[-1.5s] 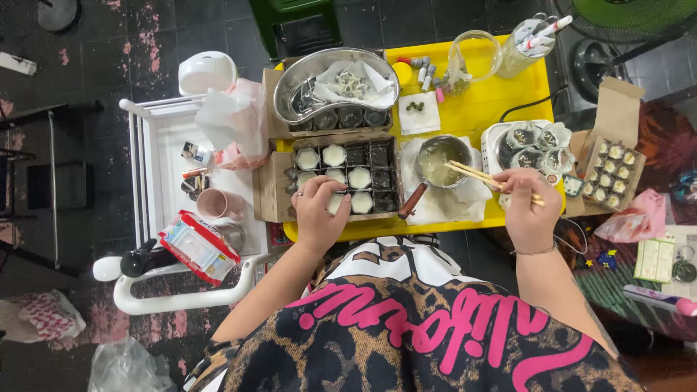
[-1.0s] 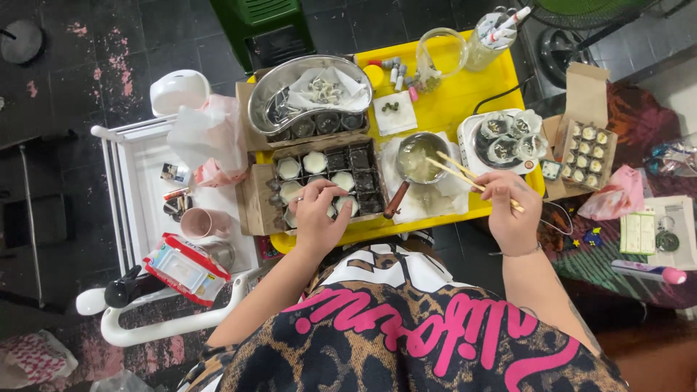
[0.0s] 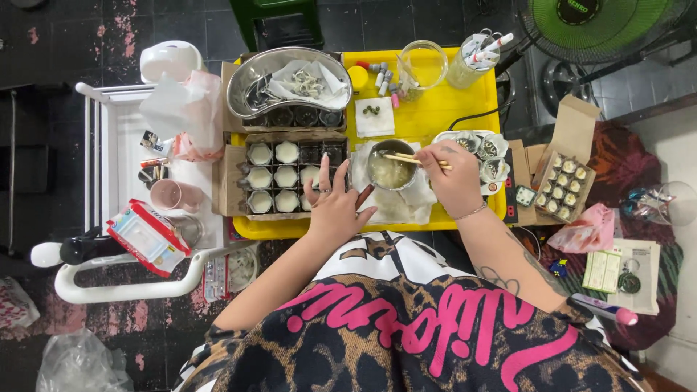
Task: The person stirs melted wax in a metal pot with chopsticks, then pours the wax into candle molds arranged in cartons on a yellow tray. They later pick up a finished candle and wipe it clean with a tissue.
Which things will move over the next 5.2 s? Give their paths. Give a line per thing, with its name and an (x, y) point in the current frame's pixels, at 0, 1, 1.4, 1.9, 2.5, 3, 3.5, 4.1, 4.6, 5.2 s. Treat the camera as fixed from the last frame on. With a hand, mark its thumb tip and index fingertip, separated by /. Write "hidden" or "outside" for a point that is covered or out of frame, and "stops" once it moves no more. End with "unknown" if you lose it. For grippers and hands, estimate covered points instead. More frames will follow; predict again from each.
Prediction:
pair of wooden chopsticks: (417, 161) (422, 187) (427, 171) (419, 153) (415, 162) (417, 180) (414, 182) (434, 175) (441, 189) (436, 188)
right hand: (420, 153)/(420, 156) (426, 191)/(425, 192) (424, 174)/(424, 172) (414, 149)/(415, 153) (406, 162)/(409, 163) (409, 192)/(414, 187) (410, 195)/(413, 192) (451, 166)/(439, 179) (446, 199)/(444, 200) (462, 167)/(447, 185)

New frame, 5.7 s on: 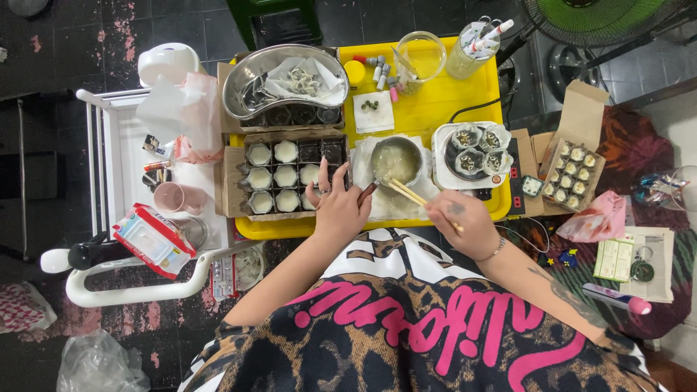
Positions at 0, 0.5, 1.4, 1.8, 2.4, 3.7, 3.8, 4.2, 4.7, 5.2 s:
pair of wooden chopsticks: (425, 205) (432, 208) (437, 185) (430, 185) (472, 159) (448, 196) (446, 195) (437, 193) (461, 177) (441, 179)
right hand: (428, 212)/(434, 214) (430, 226)/(441, 222) (448, 180)/(444, 186) (435, 183)/(433, 180) (514, 123)/(500, 132) (457, 207)/(433, 199) (453, 207)/(430, 199) (454, 190)/(438, 186) (484, 171)/(468, 165) (453, 184)/(441, 175)

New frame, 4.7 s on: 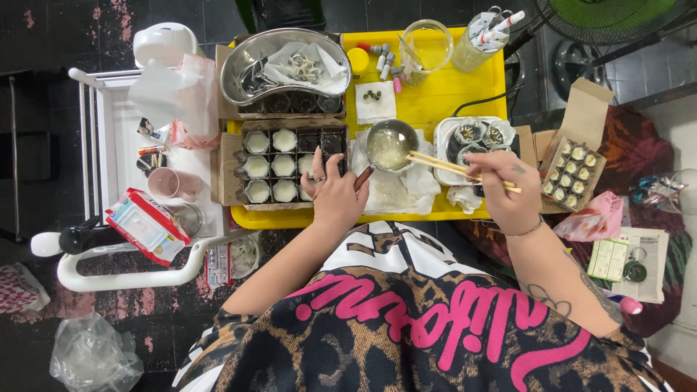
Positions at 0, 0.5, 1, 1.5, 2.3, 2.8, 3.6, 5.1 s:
pair of wooden chopsticks: (463, 171) (442, 173) (434, 167) (456, 165) (464, 173) (595, 184) (602, 181) (453, 205)
flower-shaped glass candle cup: (469, 132) (469, 132) (469, 132) (469, 132) (469, 132) (469, 132) (478, 148) (397, 188)
left hand: (365, 185)/(353, 189) (371, 189)/(354, 184) (366, 182)/(352, 168) (357, 182)/(348, 170) (356, 183)/(353, 171) (417, 174)/(421, 151) (456, 160)/(483, 143) (399, 203)/(392, 180)
right hand: (487, 166)/(471, 159) (455, 179)/(443, 168) (435, 181)/(416, 169) (466, 164)/(456, 154) (499, 164)/(497, 152) (668, 187)/(670, 171) (662, 176)/(659, 162) (454, 202)/(445, 197)

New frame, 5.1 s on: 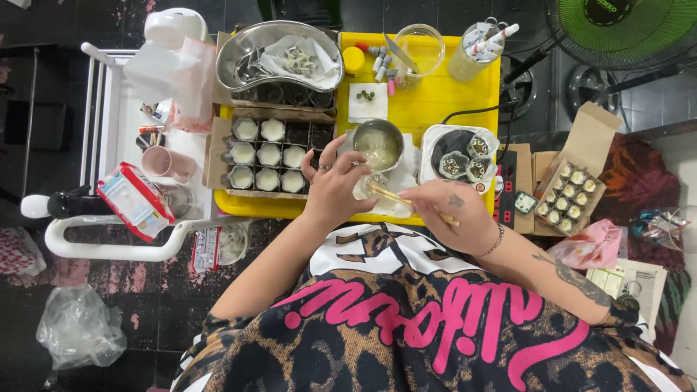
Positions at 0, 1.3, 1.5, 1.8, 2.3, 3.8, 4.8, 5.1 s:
pair of wooden chopsticks: (414, 205) (405, 202) (399, 205) (403, 204) (402, 202) (388, 205) (398, 212) (401, 210)
left hand: (373, 201)/(368, 177) (373, 202)/(360, 182) (374, 204)/(359, 183) (374, 206)/(363, 185) (372, 205)/(361, 191) stops
right hand: (416, 202)/(406, 196) (412, 200)/(404, 193) (404, 202)/(399, 200) (409, 198)/(402, 191) (409, 196)/(403, 191) (391, 203)/(387, 196) (400, 217)/(390, 212) (405, 225)/(399, 223)

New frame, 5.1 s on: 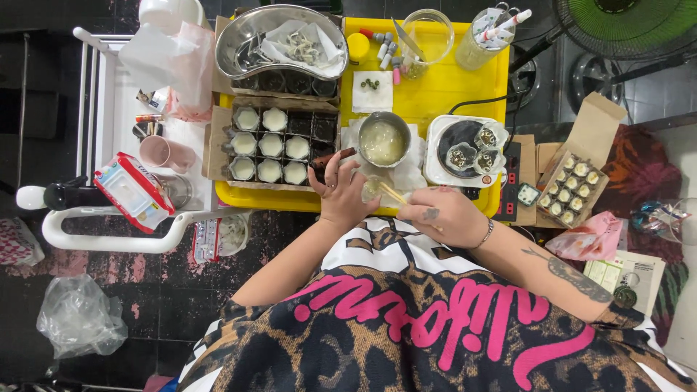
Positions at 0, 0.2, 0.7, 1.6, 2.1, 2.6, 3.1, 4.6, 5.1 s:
pair of wooden chopsticks: (407, 204) (406, 210) (411, 189) (442, 179) (442, 163) (447, 166) (454, 166) (441, 172) (447, 171)
flower-shaped glass candle cup: (376, 189) (375, 188) (376, 185) (374, 181) (376, 156) hidden hidden hidden hidden
left hand: (377, 196)/(362, 182) (377, 197)/(362, 183) (379, 196)/(362, 177) (378, 193)/(368, 174) (368, 171)/(376, 144) (367, 151)/(379, 138) (377, 148)/(386, 139) (382, 137)/(386, 135) (383, 138)/(387, 132)
right hand: (412, 218)/(405, 217) (410, 219)/(401, 216) (419, 188)/(410, 185) (473, 166)/(467, 164) (466, 152)/(459, 151) (473, 154)/(472, 151) (490, 155)/(492, 148) (462, 164)/(456, 158) (467, 164)/(456, 157)

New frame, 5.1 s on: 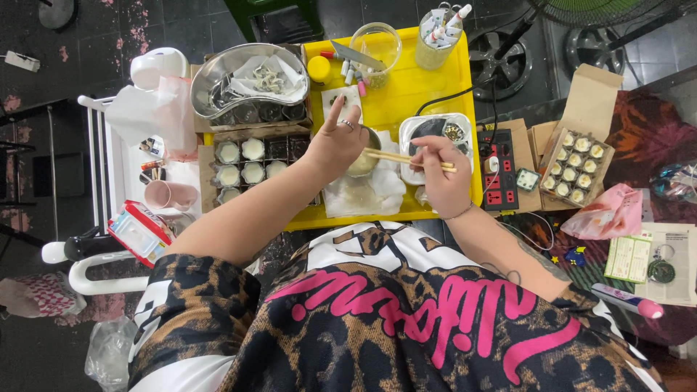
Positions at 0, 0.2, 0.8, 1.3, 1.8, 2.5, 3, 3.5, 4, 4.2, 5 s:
pair of wooden chopsticks: (409, 160) (410, 157) (408, 161) (403, 158) (400, 162) (392, 164) (391, 161) (382, 181) (397, 194) (401, 191) (395, 175)
flower-shaped glass candle cup: hidden hidden hidden (353, 148) (289, 137) (294, 150) (291, 147) (295, 146) (300, 144) (300, 144) hidden
flower-shaped glass candle cup: (455, 132) (455, 132) (455, 132) (455, 132) (455, 132) (455, 132) (455, 132) (455, 132) (451, 134) (450, 134) (401, 108)
left hand: (350, 141)/(353, 135) (352, 143)/(353, 139) (344, 138)/(344, 137) (347, 157)/(344, 135) (299, 150)/(281, 133) (300, 164)/(289, 139) (293, 154)/(284, 139) (349, 152)/(349, 135) (433, 134)/(463, 121) (431, 134)/(455, 126) (385, 124)/(401, 94)
right hand: (427, 150)/(416, 146) (431, 143)/(428, 135) (429, 147)/(426, 142) (421, 147)/(415, 145) (419, 152)/(413, 149) (411, 155)/(404, 155) (408, 155)/(399, 150) (384, 198)/(376, 186) (389, 203)/(381, 192) (394, 201)/(387, 190) (403, 188)/(395, 179)

